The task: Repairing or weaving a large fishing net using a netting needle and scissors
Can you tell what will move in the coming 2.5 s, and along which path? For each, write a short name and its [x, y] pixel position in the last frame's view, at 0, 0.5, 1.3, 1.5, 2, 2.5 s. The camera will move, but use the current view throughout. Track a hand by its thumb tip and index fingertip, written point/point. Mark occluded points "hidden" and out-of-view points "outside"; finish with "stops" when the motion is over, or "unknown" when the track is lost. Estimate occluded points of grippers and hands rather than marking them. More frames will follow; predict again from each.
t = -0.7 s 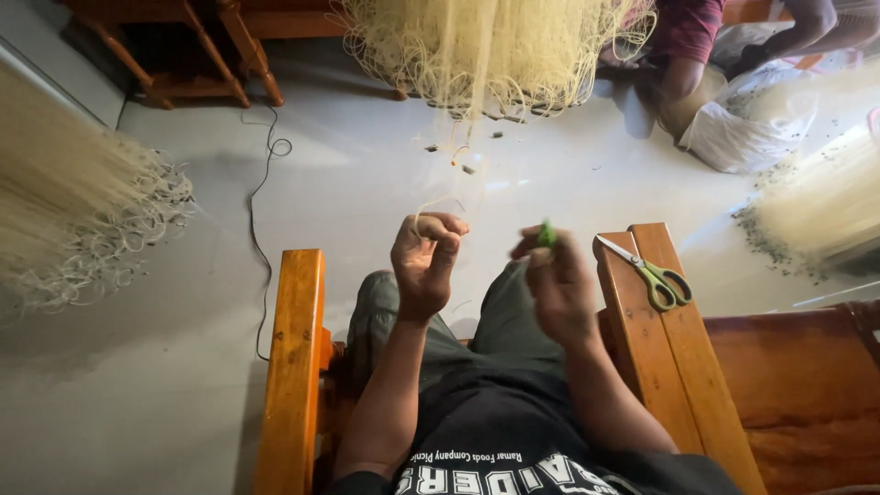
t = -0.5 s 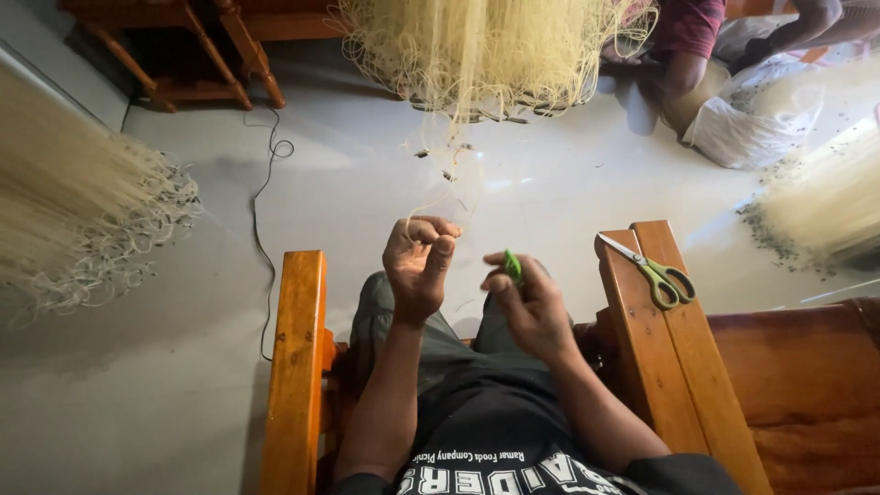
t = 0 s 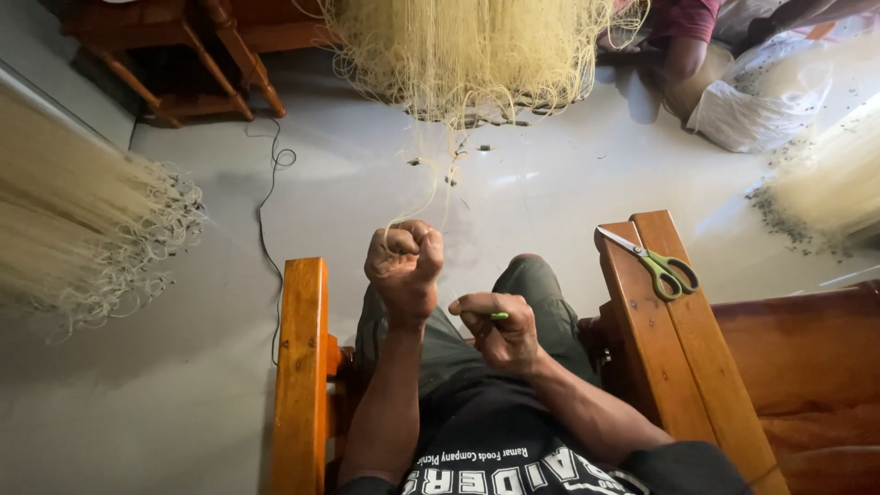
green netting needle: [498, 316] [535, 255] [588, 289] [595, 286] [601, 290] [591, 303]
left hand: [437, 235]/[414, 259] [441, 253]/[430, 253] [432, 251]/[418, 248] [431, 252]/[422, 249] [440, 260]/[426, 250] [441, 273]/[428, 252]
right hand: [464, 311]/[454, 310] [537, 264]/[511, 249] [607, 282]/[611, 272] [616, 279]/[619, 267] [627, 291]/[641, 272] [593, 304]/[617, 294]

